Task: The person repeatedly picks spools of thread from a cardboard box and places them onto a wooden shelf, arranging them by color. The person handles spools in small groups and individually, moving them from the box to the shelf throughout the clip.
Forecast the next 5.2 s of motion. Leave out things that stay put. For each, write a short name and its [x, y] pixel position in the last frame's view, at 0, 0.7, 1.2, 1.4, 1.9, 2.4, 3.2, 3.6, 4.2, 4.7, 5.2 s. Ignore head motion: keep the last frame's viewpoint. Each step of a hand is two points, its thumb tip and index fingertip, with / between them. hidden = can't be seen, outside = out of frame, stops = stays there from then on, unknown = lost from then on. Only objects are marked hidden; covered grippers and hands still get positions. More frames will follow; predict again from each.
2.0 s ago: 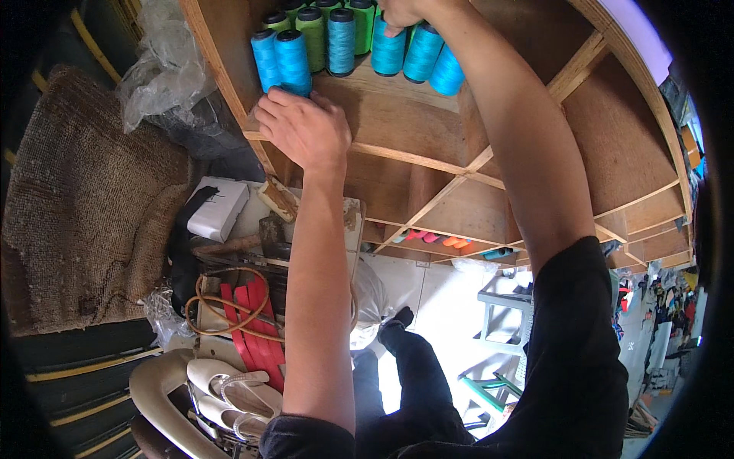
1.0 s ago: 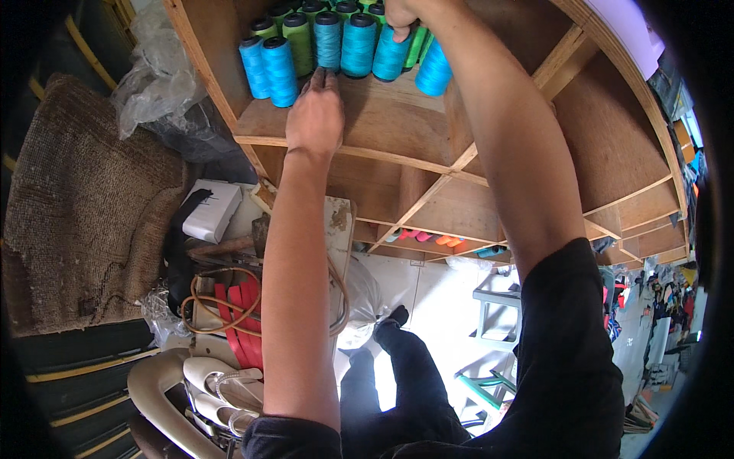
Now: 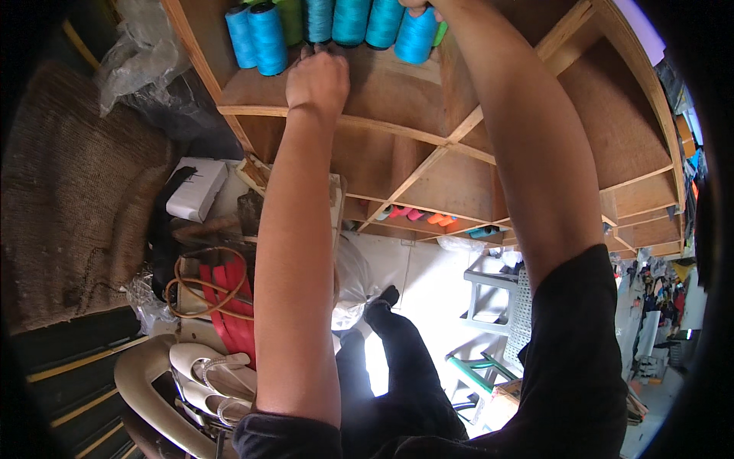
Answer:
left hand: [332, 67]/[328, 74] [300, 67]/[285, 59] [297, 71]/[244, 59] [296, 68]/[243, 59] [303, 71]/[235, 62] [350, 152]/[304, 131] [499, 436]/[500, 433] [531, 440]/[532, 438] [515, 425]/[520, 416] [513, 420]/[517, 410] [513, 425]/[512, 416]
right hand: [407, 5]/[408, 9] [355, 45]/[371, 29] [262, 59]/[292, 39] [273, 59]/[296, 38] [410, 289]/[416, 278] [429, 409]/[430, 410] outside outside outside outside/[485, 453] outside

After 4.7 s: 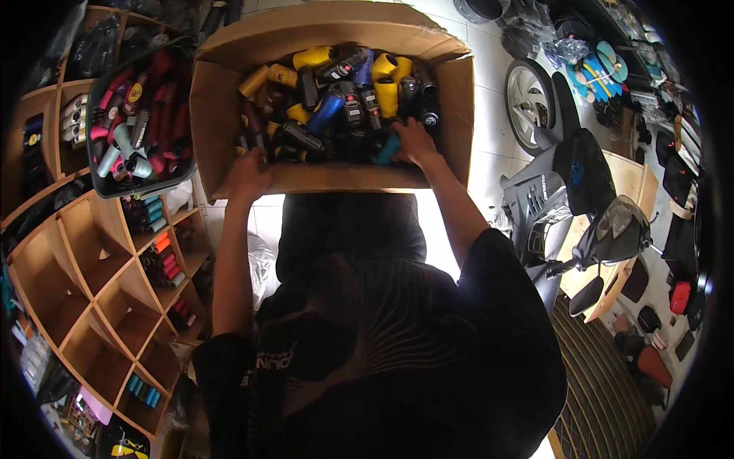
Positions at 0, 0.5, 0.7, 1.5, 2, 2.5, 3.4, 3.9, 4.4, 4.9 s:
turquoise spool with yellow label: [389, 149] [397, 137] [393, 163] [380, 131] [305, 144] [294, 159] [339, 124] [287, 134] [304, 150] [302, 151]
wrapped royal blue thread spool: [326, 111] [326, 111] [326, 111] [326, 111] [326, 111] [326, 111] [330, 103] [306, 117] [330, 134] [327, 134]
wrapped navy blue thread spool: [364, 69] [364, 69] [364, 69] [364, 69] [364, 69] [364, 69] [366, 67] [418, 110] [421, 126] [445, 123]
left hand: [268, 169]/[261, 154] [272, 175]/[268, 164] [325, 205]/[328, 174] [325, 148]/[328, 146] [309, 133]/[311, 136] [312, 148]/[304, 146] [338, 144]/[340, 117] [308, 145]/[304, 117] [320, 167]/[322, 133] [320, 166]/[319, 134]
right hand: [397, 159]/[394, 130] [392, 146]/[415, 129] [394, 174]/[404, 152] [374, 143]/[397, 121] [368, 127]/[376, 112] [346, 106]/[350, 78] [356, 75]/[378, 81] [417, 130]/[418, 106] [425, 143]/[415, 120] [439, 138]/[446, 120]

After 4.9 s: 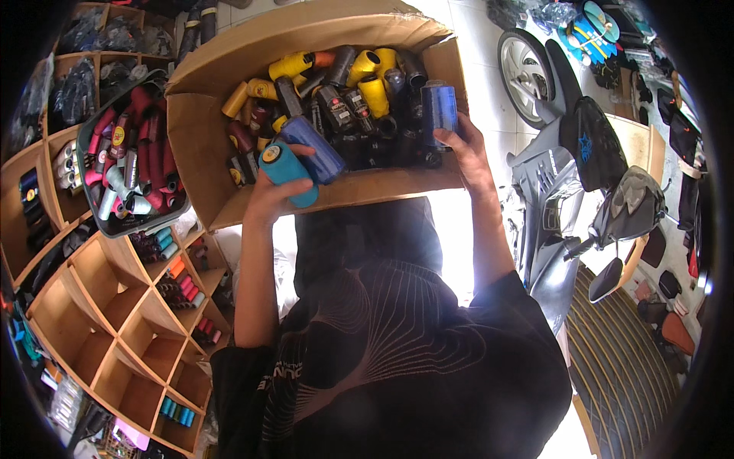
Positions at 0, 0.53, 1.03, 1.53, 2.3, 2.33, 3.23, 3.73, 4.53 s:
turquoise spool with yellow label: [288, 174] [277, 171] [232, 175] [220, 176] [247, 177] [250, 178] [278, 169] [290, 150] [290, 150]
wrapped royal blue thread spool: [313, 149] [297, 143] [241, 146] [223, 147] [259, 136] [261, 134] [292, 135] [312, 134] [307, 134]
wrapped navy blue thread spool: [439, 116] [444, 123] [430, 145] [383, 141] [299, 142] [302, 147] [333, 162] [352, 168] [350, 162]
left hand: [311, 185]/[306, 149] [297, 173]/[289, 144] [242, 167]/[231, 144] [222, 165]/[212, 146] [233, 179]/[245, 150] [237, 178]/[248, 151] [279, 160]/[282, 150] [307, 147]/[304, 135] [283, 129]/[298, 132]
right hand: [434, 133]/[440, 111] [437, 126]/[459, 103] [412, 138]/[418, 123] [380, 180]/[389, 168] [299, 134]/[311, 113] [298, 139]/[314, 114] [332, 151]/[324, 128] [345, 143]/[325, 149] [321, 141]/[327, 141]

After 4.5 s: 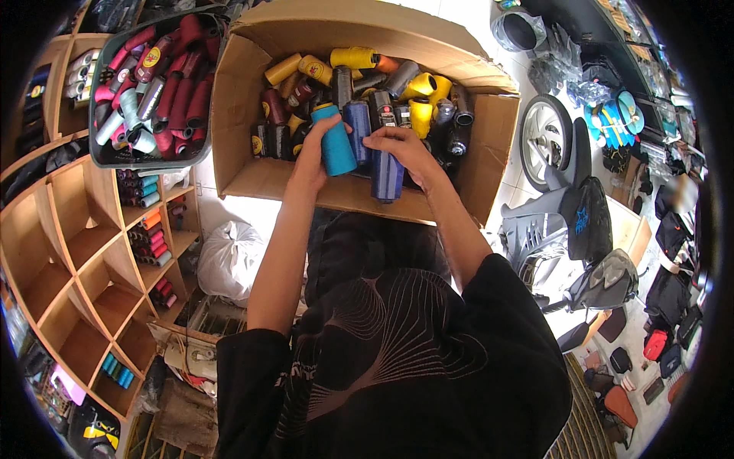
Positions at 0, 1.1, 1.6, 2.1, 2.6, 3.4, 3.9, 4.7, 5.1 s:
wrapped royal blue thread spool: [358, 131] [289, 179] [199, 335] [168, 356] [140, 374] [114, 362] stops
wrapped navy blue thread spool: [388, 172] [334, 216] [213, 314] [147, 328] [137, 358] [109, 364] stops
left hand: [336, 117]/[346, 125] [294, 168]/[295, 139] [188, 339]/[188, 312] [165, 360]/[165, 350] [137, 376]/[140, 377] [117, 359]/[120, 366] [118, 357]/[121, 364] stops
right hand: [365, 143]/[367, 144] [312, 191]/[327, 174] [201, 287]/[196, 276] [138, 314]/[136, 302] [137, 351]/[126, 341] [110, 364]/[97, 355] [111, 354]/[97, 354] [116, 357]/[102, 349] [116, 356]/[104, 347]

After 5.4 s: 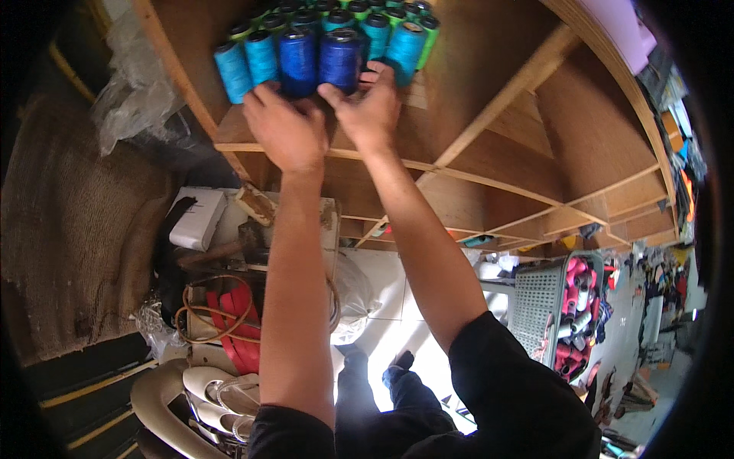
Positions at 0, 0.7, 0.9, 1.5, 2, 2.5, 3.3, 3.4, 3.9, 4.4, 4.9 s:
turquoise spool with yellow label: hidden hidden [524, 448] [524, 448] [524, 448] [531, 449] [535, 433] [531, 437] [532, 443] [543, 431] [540, 427]
bright blue thread spool: hidden hidden hidden hidden hidden hidden [480, 445] [480, 445] [480, 444] [480, 442] outside
left hand: [300, 103]/[278, 87] [330, 161]/[302, 158] [421, 282]/[413, 280] [530, 439]/[534, 438] [525, 439]/[522, 435] [522, 447]/[525, 436] [523, 438]/[520, 426] [519, 440]/[518, 427] [518, 445]/[514, 436] [527, 434]/[525, 420] [525, 428]/[522, 411]
right hand: [323, 92]/[368, 68] [459, 416]/[461, 412] [465, 432]/[467, 430] outside [511, 444]/[514, 443] [525, 446]/[526, 442] [481, 452]/[480, 445] [482, 454]/[481, 447] [475, 442]/[472, 440] [481, 447]/[482, 444] outside

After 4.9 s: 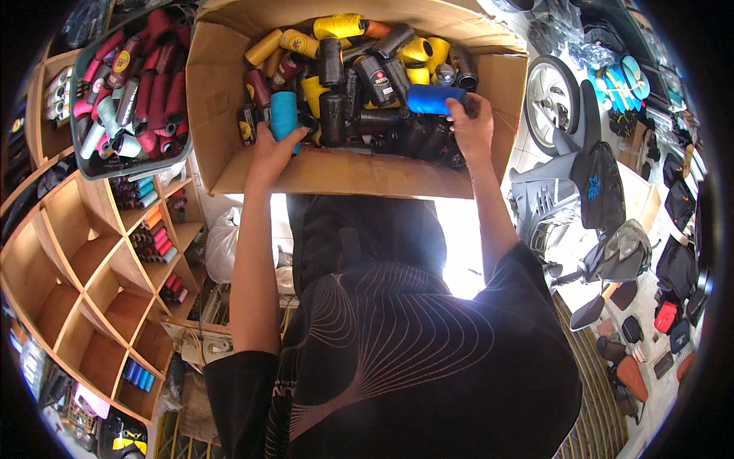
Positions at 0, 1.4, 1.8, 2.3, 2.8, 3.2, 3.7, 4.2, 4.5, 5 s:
turquoise spool with yellow label: [284, 120] [255, 93] stops
bright blue thread spool: [438, 101] [319, 136] [346, 129] [357, 148] [366, 146] [350, 125] [332, 149] [366, 145] [357, 149] [376, 143]
yellow thread spool: [419, 76] [419, 76] [419, 76] [434, 88] [437, 104] [418, 84] stops
yellow thread spool: hidden [385, 99] [385, 99] [385, 99] [377, 98] [372, 117] [345, 125] [352, 102] [297, 111] [297, 111]
left hand: [303, 127]/[279, 122] [345, 136]/[334, 124] [353, 150]/[338, 133] [345, 162]/[344, 141] [349, 159]/[362, 134] [336, 143]/[341, 119] [321, 167]/[327, 143] [356, 154]/[359, 132] [341, 164]/[338, 142] [363, 161]/[371, 137]
right hand: [448, 99]/[462, 97] [328, 155]/[357, 106] [415, 149]/[418, 125] [415, 116]/[413, 98] [391, 116]/[390, 94] [384, 139]/[380, 115] [378, 114]/[376, 110] [394, 105]/[401, 90] [358, 122]/[377, 102] [385, 152]/[374, 123]

